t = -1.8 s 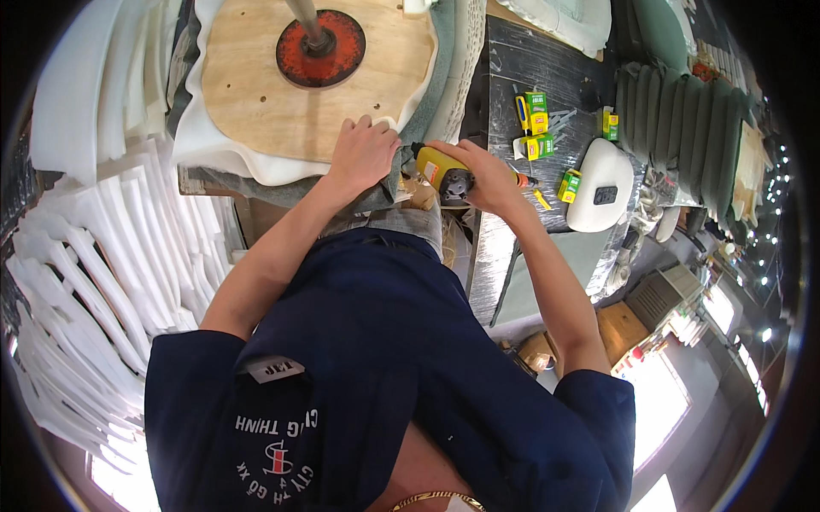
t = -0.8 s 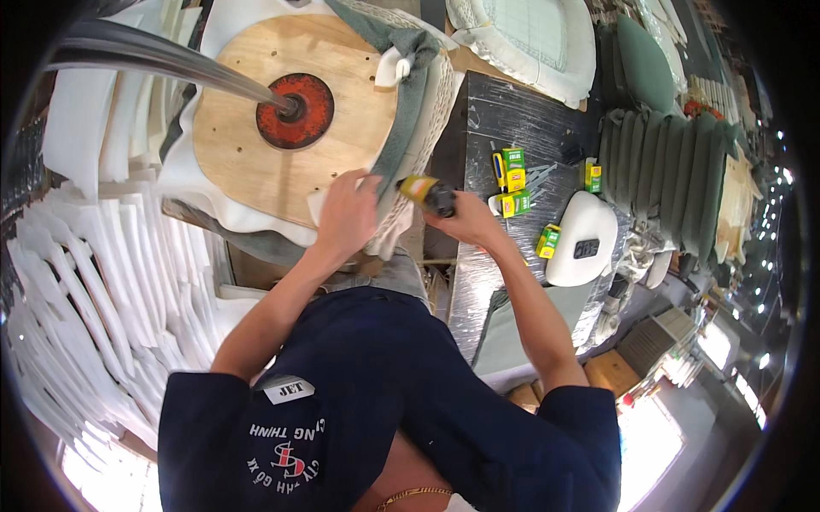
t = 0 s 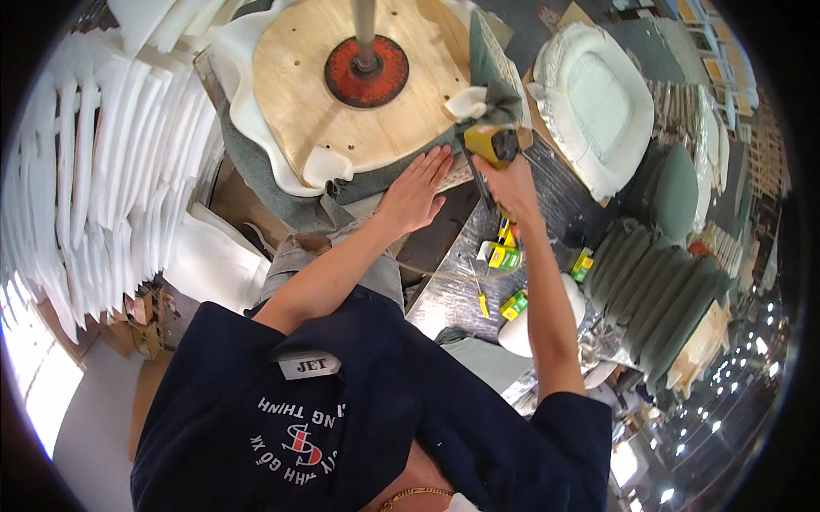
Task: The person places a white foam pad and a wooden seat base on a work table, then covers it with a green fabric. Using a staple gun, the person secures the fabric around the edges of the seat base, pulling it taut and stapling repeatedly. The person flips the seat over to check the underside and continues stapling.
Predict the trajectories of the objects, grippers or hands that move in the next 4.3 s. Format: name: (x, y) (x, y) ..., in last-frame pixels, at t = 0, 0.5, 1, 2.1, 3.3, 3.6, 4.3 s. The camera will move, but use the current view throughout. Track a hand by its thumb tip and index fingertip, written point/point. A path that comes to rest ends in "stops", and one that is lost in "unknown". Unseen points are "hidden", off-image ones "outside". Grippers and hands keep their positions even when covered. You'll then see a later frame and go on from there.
yellow pneumatic staple gun: (491, 145) (482, 145) (476, 160) (438, 177) (409, 255) (385, 263) (381, 230)
left hand: (444, 198)/(451, 154) (431, 206)/(437, 162) (430, 219)/(430, 174) (377, 271)/(379, 238) (385, 226)/(402, 202) (391, 160)/(367, 152) (395, 182)/(378, 174)
right hand: (474, 160)/(486, 159) (464, 155)/(477, 156) (459, 171)/(473, 165) (417, 197)/(431, 196) (387, 258)/(420, 247) (371, 264)/(404, 250) (368, 237)/(409, 218)

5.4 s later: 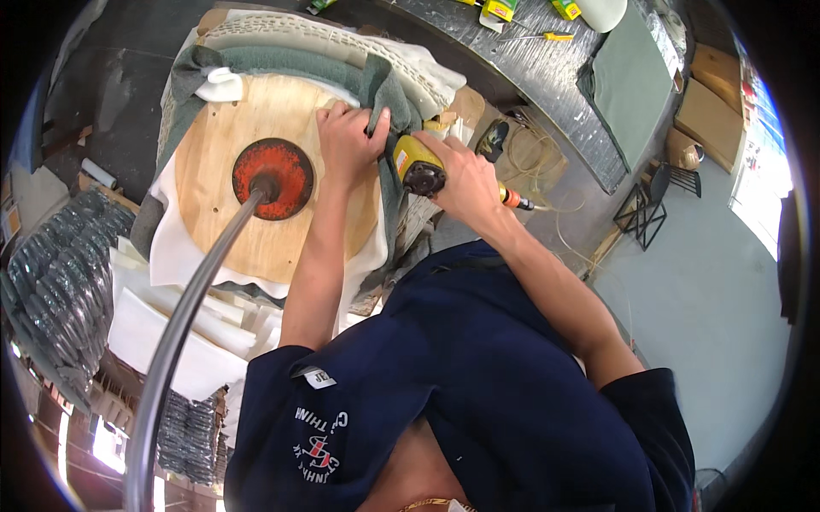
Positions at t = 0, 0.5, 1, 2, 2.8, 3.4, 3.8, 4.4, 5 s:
yellow pneumatic staple gun: (420, 165) (389, 70) (451, 55) (420, 195) (453, 152) (423, 132) (439, 123) (421, 106) (372, 102)
wooden seat base with foam and green fabric: (275, 179) (296, 191) (293, 179) (293, 175) (290, 189) (289, 185) (291, 184) (302, 185) (287, 188)
left hand: (388, 113)/(372, 127) (505, 281)/(503, 265) (420, 208)/(401, 177) (359, 180)/(340, 174) (366, 165)/(350, 177) (381, 157)/(377, 169) (376, 124)/(366, 140) (390, 147)/(390, 161) (377, 148)/(379, 168)
right hand: (431, 186)/(420, 135) (409, 90)/(391, 58) (449, 77)/(444, 48) (438, 203)/(406, 172) (464, 163)/(426, 139) (447, 133)/(393, 131) (458, 128)/(409, 119) (432, 106)/(380, 113) (404, 104)/(365, 100)

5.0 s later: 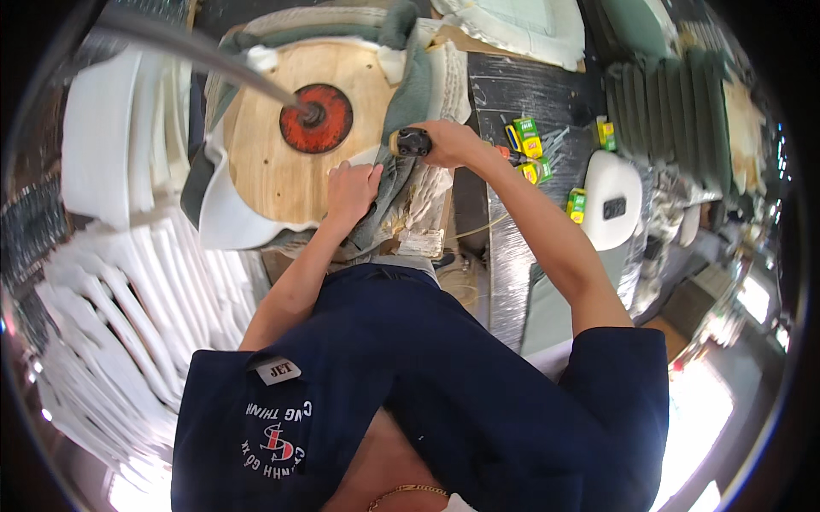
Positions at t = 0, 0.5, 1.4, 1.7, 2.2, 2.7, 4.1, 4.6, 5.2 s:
yellow pneumatic staple gun: (411, 143) (506, 99) (436, 76) (431, 84) (432, 116) (423, 134) (394, 225) (385, 231) (394, 217)
left hand: (382, 171)/(368, 184) (464, 118)/(451, 85) (436, 155)/(420, 117) (429, 168)/(413, 128) (417, 181)/(402, 145) (359, 209)/(349, 208) (379, 164)/(370, 158) stops
right hand: (426, 163)/(408, 139) (492, 118)/(498, 115) (443, 93)/(445, 80) (435, 102)/(448, 96) (433, 135)/(433, 122) (430, 154)/(434, 142) (391, 239)/(403, 202) (383, 248)/(400, 203) (395, 232)/(406, 195)

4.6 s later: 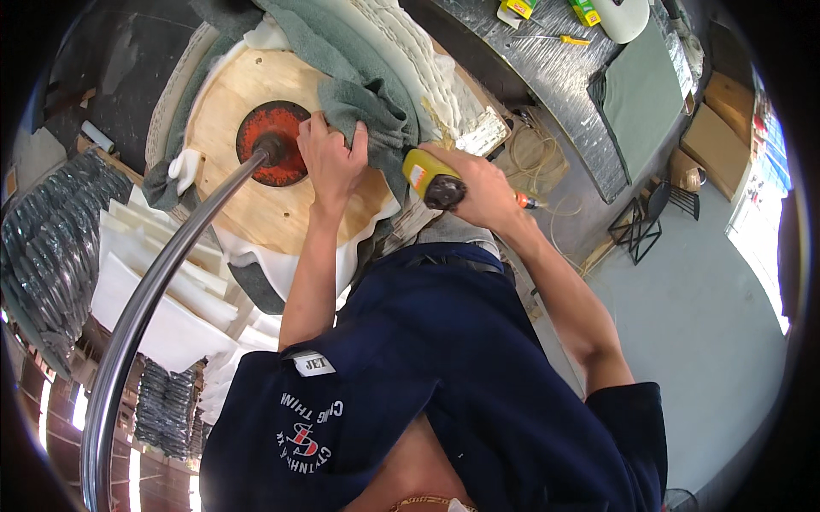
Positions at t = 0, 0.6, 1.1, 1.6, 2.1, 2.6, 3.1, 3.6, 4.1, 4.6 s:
yellow pneumatic staple gun: (433, 180) (431, 160) (449, 150) (429, 152) (410, 150) (392, 67) (387, 83) (483, 169) (419, 166) (445, 163)
wooden seat base with foam and green fabric: (279, 147) (282, 146) (289, 150) (286, 150) (288, 152) (299, 145) (296, 148) (303, 126) (290, 126) (290, 133)
left hand: (363, 123)/(348, 125) (369, 124)/(353, 124) (398, 160)/(385, 174) (390, 121)/(395, 113) (390, 102)/(394, 92) (464, 246)/(461, 232) (390, 159)/(371, 143) (392, 146)/(363, 167) (359, 143)/(339, 157) (391, 146)/(372, 159)
right hand: (445, 196)/(424, 143) (443, 174)/(423, 130) (453, 174)/(453, 121) (437, 172)/(429, 130) (427, 172)/(404, 132) (403, 99)/(397, 76) (414, 100)/(384, 56) (486, 186)/(477, 140) (437, 182)/(414, 138) (460, 175)/(430, 135)

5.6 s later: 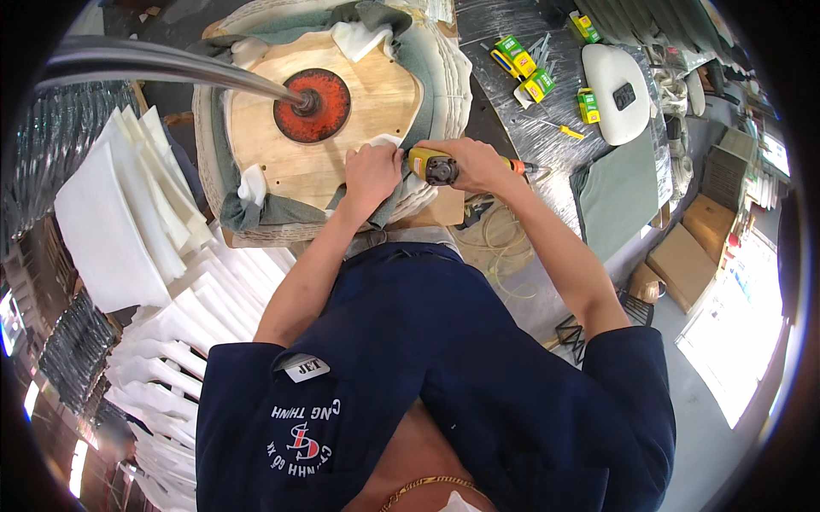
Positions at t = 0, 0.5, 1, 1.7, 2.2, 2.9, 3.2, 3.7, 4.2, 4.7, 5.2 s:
yellow pneumatic staple gun: (434, 166) (434, 147) (497, 118) (438, 70) (446, 84) (437, 110) (459, 105) (465, 121) (444, 120) (463, 166) (441, 197)
wooden seat base with foam and green fabric: (320, 118) (320, 120) (320, 116) (315, 117) (317, 119) (314, 123) (308, 119) (310, 118) (322, 107) (331, 103) (320, 108)
left hand: (401, 153)/(391, 160) (400, 153)/(390, 162) (468, 149)/(459, 110) (444, 151)/(427, 111) (440, 160)/(419, 120) (383, 182)/(358, 158) (359, 154)/(346, 159) (443, 184)/(419, 160) (415, 160)/(408, 156) (408, 168)/(397, 162) (403, 168)/(381, 168)
right hand: (450, 179)/(421, 145) (445, 166)/(423, 132) (502, 143)/(489, 101) (457, 89)/(446, 74) (456, 103)/(445, 85) (450, 131)/(440, 111) (469, 124)/(460, 114) (460, 130)/(458, 112) (464, 133)/(464, 136) (471, 158)/(471, 164) (441, 212)/(450, 172)

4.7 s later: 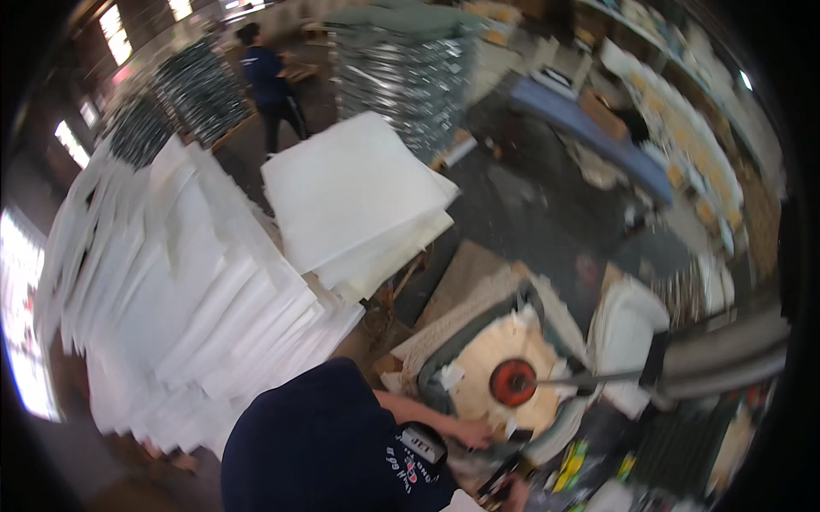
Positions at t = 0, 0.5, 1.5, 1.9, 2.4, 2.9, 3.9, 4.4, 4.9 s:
yellow pneumatic staple gun: (502, 476) (492, 479) (487, 466) (490, 456) (500, 458) (497, 450) (502, 449) (501, 490) (555, 444)
left hand: (485, 449)/(482, 440) (501, 450)/(492, 438) (529, 425)/(515, 414) (540, 429)/(525, 418) (536, 426)/(522, 418) (546, 418)/(532, 410) (510, 425)/(504, 416) (507, 459)/(515, 452) (563, 431)/(563, 438)
right hand: (511, 477)/(507, 479) (483, 485)/(510, 473) (480, 467)/(507, 457) (482, 456)/(506, 449) (489, 465)/(515, 452) (489, 458)/(512, 445) (491, 454)/(509, 442) (493, 487)/(515, 489) (549, 468)/(573, 461)

